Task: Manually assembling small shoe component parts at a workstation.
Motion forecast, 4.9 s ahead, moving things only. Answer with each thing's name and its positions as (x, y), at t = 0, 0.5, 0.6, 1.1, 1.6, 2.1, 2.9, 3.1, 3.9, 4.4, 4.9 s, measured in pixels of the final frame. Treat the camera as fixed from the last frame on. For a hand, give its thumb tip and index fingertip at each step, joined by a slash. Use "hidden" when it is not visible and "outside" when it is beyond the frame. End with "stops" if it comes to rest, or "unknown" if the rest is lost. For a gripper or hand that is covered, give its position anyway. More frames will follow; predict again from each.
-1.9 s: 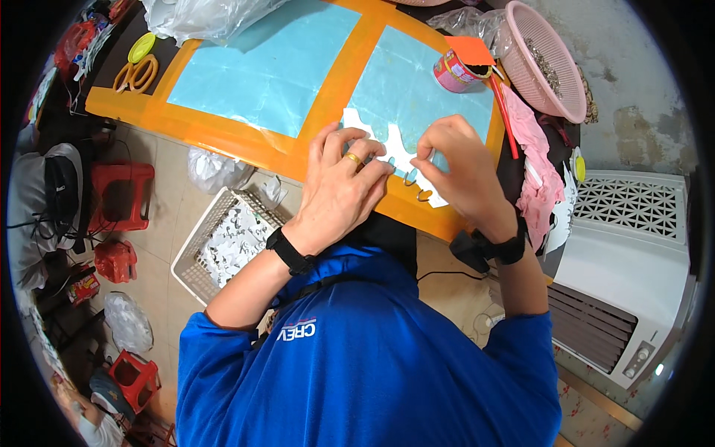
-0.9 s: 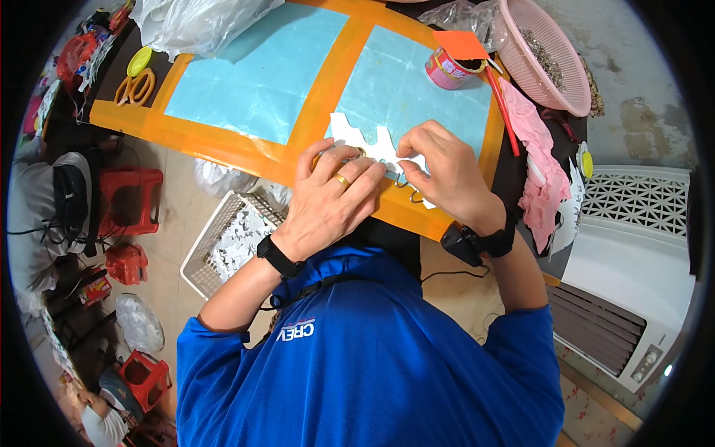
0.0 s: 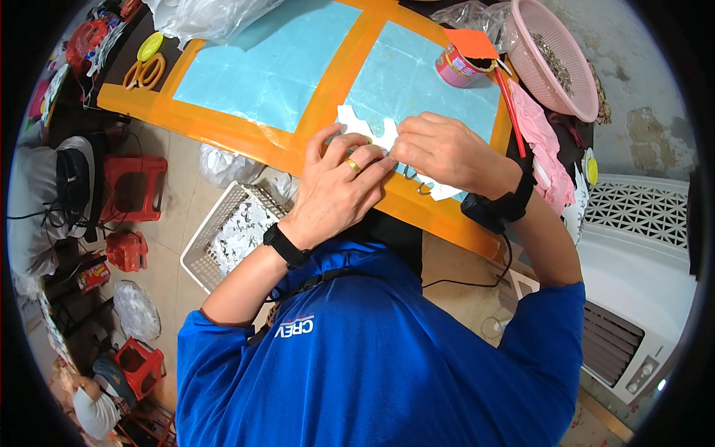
white shoe panel with metal loops: (393, 148) (407, 150) (407, 148) (403, 149) (410, 151) (437, 108) (448, 124) (449, 123) (454, 126) (457, 126) (455, 132)
left hand: (376, 180)/(392, 160) (375, 177)/(398, 157) (373, 176)/(399, 156) (366, 136)/(371, 118) (386, 150)/(385, 135) (420, 116)/(415, 95) (435, 126)/(431, 111) (431, 115)/(437, 104) (428, 138)/(444, 132) (430, 143)/(438, 133) (431, 140)/(424, 133)
right hand: (405, 163)/(405, 155) (433, 143)/(430, 136) (433, 144)/(431, 136) (420, 161)/(419, 145) (429, 151)/(424, 135) (475, 123)/(492, 96) (448, 141)/(474, 95) (451, 137)/(480, 94) (444, 146)/(480, 91) (444, 147)/(479, 91) (449, 152)/(485, 94)

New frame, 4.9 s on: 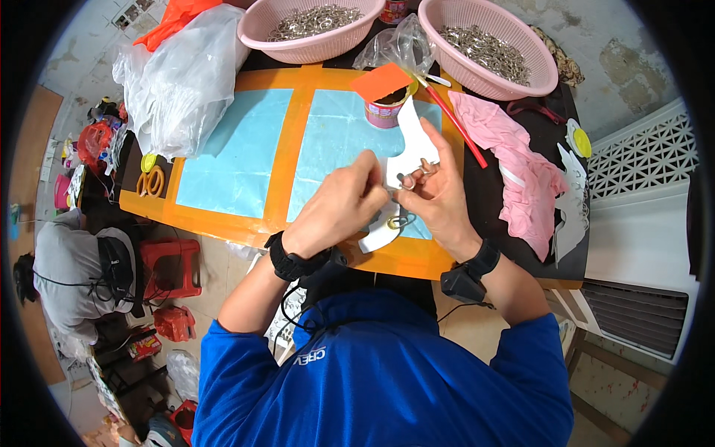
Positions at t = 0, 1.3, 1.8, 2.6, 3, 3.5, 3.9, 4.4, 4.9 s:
white shoe panel with metal loops: (398, 172) (393, 179) (395, 194) (386, 196) (386, 191) (395, 191) (393, 191) (396, 191) (398, 194)
left hand: (377, 189)/(370, 183) (374, 187)/(384, 148) (350, 221)/(352, 197) (352, 215)/(356, 191) (361, 198)/(359, 172) (359, 192)/(363, 172) (362, 184)/(363, 178) (361, 179)/(361, 174) (354, 179)/(359, 174)
right hand: (396, 194)/(419, 122) (417, 167)/(435, 138) (432, 197)/(454, 179) (370, 215)/(354, 180) (375, 192)/(370, 166) (377, 172)/(384, 155) (375, 170)/(385, 154) stops

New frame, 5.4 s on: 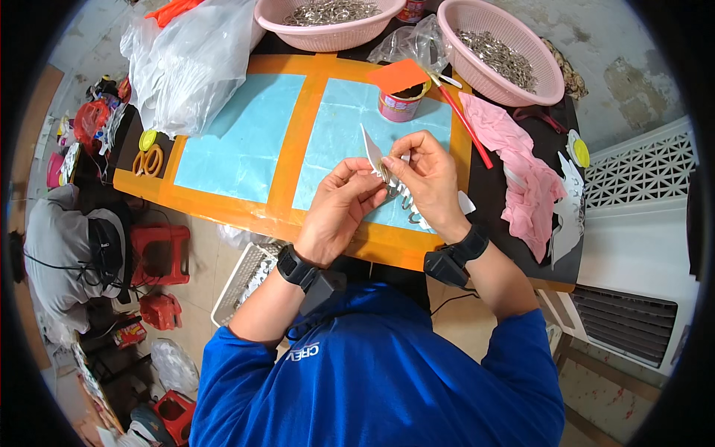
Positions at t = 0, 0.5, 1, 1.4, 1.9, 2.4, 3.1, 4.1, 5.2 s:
white shoe panel with metal loops: (403, 190) (400, 188) (398, 185) (395, 192) (402, 199) (392, 203) (384, 202) (371, 198) (380, 200)
left hand: (371, 173)/(373, 166) (369, 178)/(359, 165) (368, 183)/(351, 165) (362, 191)/(341, 165) (366, 203)/(355, 176) (364, 198)/(357, 172) (361, 194)/(348, 165) (347, 208)/(348, 192) (347, 204)/(346, 195)
right hand: (384, 160)/(392, 150) (386, 167)/(379, 164) (385, 171)/(377, 169) (381, 179)/(377, 174) (392, 186)/(375, 186) (402, 170)/(399, 135) (373, 191)/(364, 163) (364, 195)/(341, 152) (369, 192)/(367, 160)

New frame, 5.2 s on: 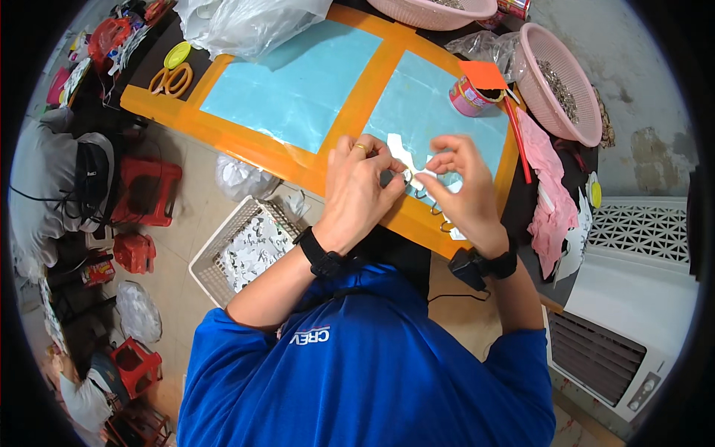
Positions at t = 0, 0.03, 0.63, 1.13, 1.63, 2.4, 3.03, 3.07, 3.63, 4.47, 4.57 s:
right hand: (422, 173)/(432, 141) (421, 176)/(430, 147) (419, 180)/(420, 169) (409, 186)/(416, 177) (417, 175)/(422, 173) (414, 180)/(421, 174) (418, 177)/(427, 165) (418, 177)/(427, 164) (413, 173)/(418, 165) (415, 174)/(407, 167) (416, 174)/(406, 167)

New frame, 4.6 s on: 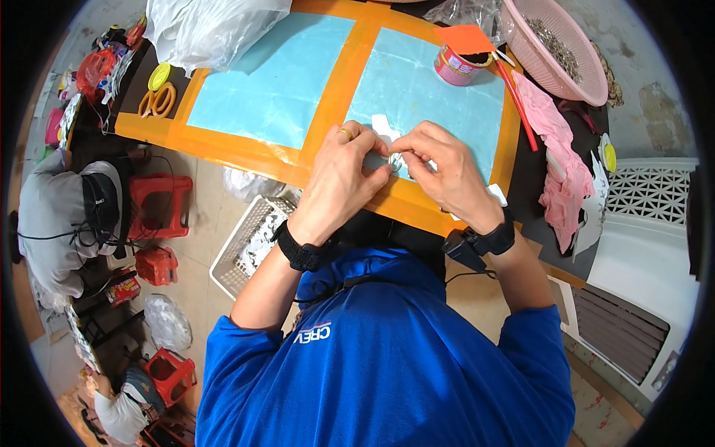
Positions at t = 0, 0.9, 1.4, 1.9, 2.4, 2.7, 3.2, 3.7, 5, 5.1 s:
left hand: (386, 169)/(379, 150) (394, 174)/(389, 152) (397, 171)/(392, 151) (397, 167)/(383, 144) (389, 160)/(376, 153) (384, 153)/(374, 152) (377, 154)/(370, 149) (378, 157)/(373, 146) (392, 195)/(401, 170) (392, 195)/(402, 171)
right hand: (409, 155)/(397, 150) (406, 167)/(397, 157) (408, 152)/(410, 147) (399, 148)/(403, 145) (396, 151)/(399, 143) (396, 153)/(401, 143) (395, 153)/(399, 145) (395, 148)/(400, 140) (415, 161)/(403, 158) (412, 160)/(406, 154)

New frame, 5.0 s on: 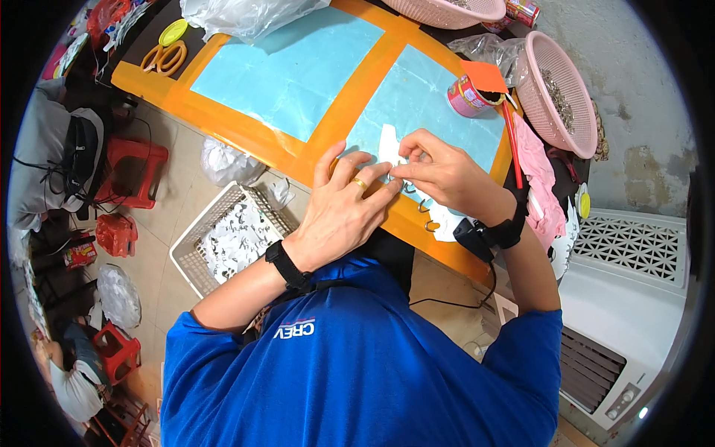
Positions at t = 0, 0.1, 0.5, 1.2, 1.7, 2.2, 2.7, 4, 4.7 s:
right hand: (411, 177)/(401, 172) (409, 175)/(405, 169) (408, 178)/(413, 171) (418, 182)/(414, 177) (430, 181)/(416, 176) (399, 170)/(412, 166) (411, 152)/(418, 149) (403, 171)/(404, 161) (424, 161)/(424, 124)

